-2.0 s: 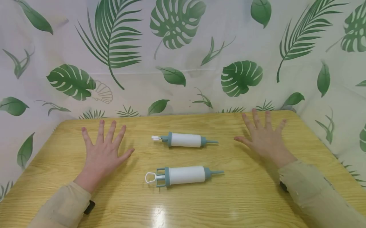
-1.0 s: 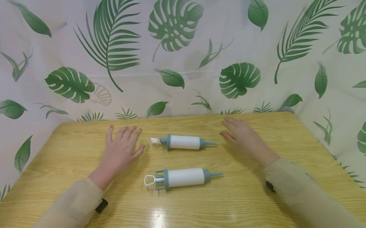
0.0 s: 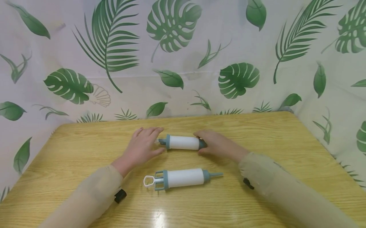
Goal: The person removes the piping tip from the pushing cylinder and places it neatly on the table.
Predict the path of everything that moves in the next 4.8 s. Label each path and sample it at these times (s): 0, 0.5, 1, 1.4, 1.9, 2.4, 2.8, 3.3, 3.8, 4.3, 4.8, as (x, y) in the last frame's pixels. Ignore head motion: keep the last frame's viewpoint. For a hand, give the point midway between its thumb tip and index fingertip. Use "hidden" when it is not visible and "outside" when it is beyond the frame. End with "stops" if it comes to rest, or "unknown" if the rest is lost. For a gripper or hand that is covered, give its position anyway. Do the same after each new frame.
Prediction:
white piping cylinder with plunger: (182, 142) (179, 143) (178, 140) (178, 136) (177, 135) (177, 135) (177, 135) (177, 134) (177, 135) stops
teal screw ring: (202, 144) (198, 141) (196, 137) (196, 134) (197, 134) (196, 134) (197, 134) (198, 132) (198, 134) (197, 135) (196, 136)
right hand: (200, 140) (199, 138) (198, 136) (199, 132) (199, 133) (199, 134) (200, 134) (202, 131) (201, 134) stops

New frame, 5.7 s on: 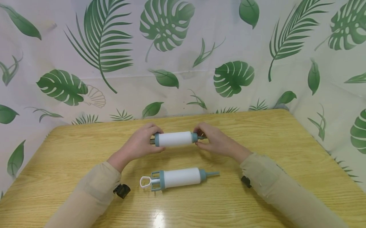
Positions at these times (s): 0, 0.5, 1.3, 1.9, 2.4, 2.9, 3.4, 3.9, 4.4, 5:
white piping cylinder with plunger: (174, 139) (174, 139) (172, 141) (174, 147) (175, 147) (175, 144) (174, 141) stops
teal piping tip: (201, 137) (201, 137) (203, 138) (202, 138) (200, 140) (198, 141) (190, 143) (189, 145) (185, 142) (186, 143)
teal screw ring: (194, 137) (195, 138) (196, 137) (195, 137) (194, 138) (191, 139) (183, 142) (182, 145) (176, 142) (181, 143)
left hand: (172, 140) (172, 140) (170, 142) (173, 146) (173, 147) (176, 141) (186, 143) (187, 144) (182, 142) (186, 143)
right hand: (199, 137) (200, 136) (200, 136) (199, 137) (199, 138) (197, 139) (190, 142) (189, 145) (195, 142) (192, 143)

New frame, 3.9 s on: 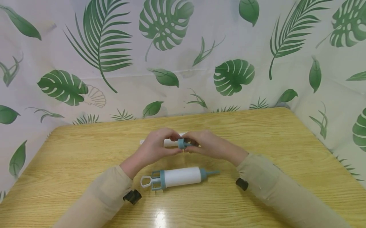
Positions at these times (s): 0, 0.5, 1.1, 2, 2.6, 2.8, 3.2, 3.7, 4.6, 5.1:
teal piping tip: (189, 144) (185, 141) (186, 143) (180, 141) (188, 136) (191, 136) (198, 133) (207, 138) stops
teal screw ring: (182, 144) (177, 141) (181, 143) (186, 139) (200, 134) (207, 134) (218, 135) (223, 137) (224, 140) (223, 140)
left hand: (187, 143) (183, 141) (186, 142) (187, 140) (189, 137) (192, 138) (199, 134) (208, 137) (207, 136) (187, 150)
right hand: (189, 144) (195, 142) (192, 142) (191, 140) (204, 135) (210, 135) (220, 135) (224, 135) (225, 136) (210, 155)

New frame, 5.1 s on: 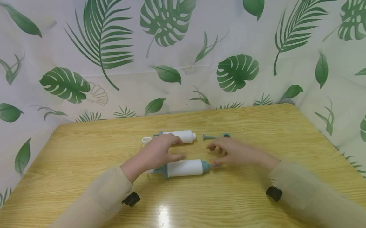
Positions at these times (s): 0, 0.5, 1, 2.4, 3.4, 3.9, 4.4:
white piping cylinder with plunger: (183, 168) (180, 167) (178, 162) (178, 158) (174, 158) stops
teal piping tip: (212, 166) (207, 163) (204, 160) (208, 154) (206, 156) stops
teal screw ring: (205, 167) (201, 164) (197, 161) (200, 155) (196, 156) stops
left hand: (190, 147) (185, 163) (180, 162) (182, 157) (179, 156) stops
right hand: (213, 153) (204, 163) (200, 160) (203, 154) (200, 153) stops

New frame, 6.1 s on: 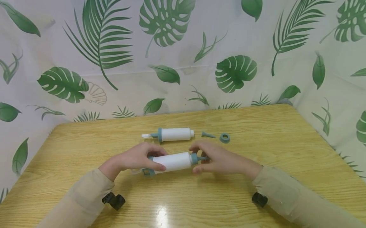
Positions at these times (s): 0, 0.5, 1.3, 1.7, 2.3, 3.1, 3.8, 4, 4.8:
white piping cylinder with plunger: (172, 163) (169, 163) (171, 168) (175, 181) stops
teal piping tip: (202, 158) (206, 156) (206, 157) (201, 160) (200, 159) (203, 154) (201, 151) (198, 150) (197, 151)
teal screw ring: (194, 158) (198, 155) (197, 156) (192, 159) (190, 158) (194, 155) (191, 152) (188, 151) (191, 151)
left hand: (174, 159) (172, 160) (177, 161) (188, 158) (193, 157) (198, 152) (197, 150) stops
right hand: (196, 157) (200, 153) (200, 154) (195, 157) (195, 156) (199, 151) (201, 149) stops

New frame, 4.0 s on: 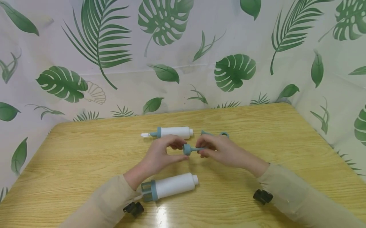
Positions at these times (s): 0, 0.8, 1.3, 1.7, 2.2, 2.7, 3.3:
teal piping tip: (197, 149) (196, 149) (187, 150) (190, 150) (198, 151) (209, 159) (216, 169)
teal screw ring: (187, 149) (190, 150) (192, 149) (196, 148) (211, 147) (226, 151) (231, 163)
left hand: (193, 148) (195, 148) (197, 147) (195, 148) (198, 150) (207, 158) (216, 166)
right hand: (202, 148) (202, 148) (197, 146) (201, 147) (214, 146) (226, 150) (230, 160)

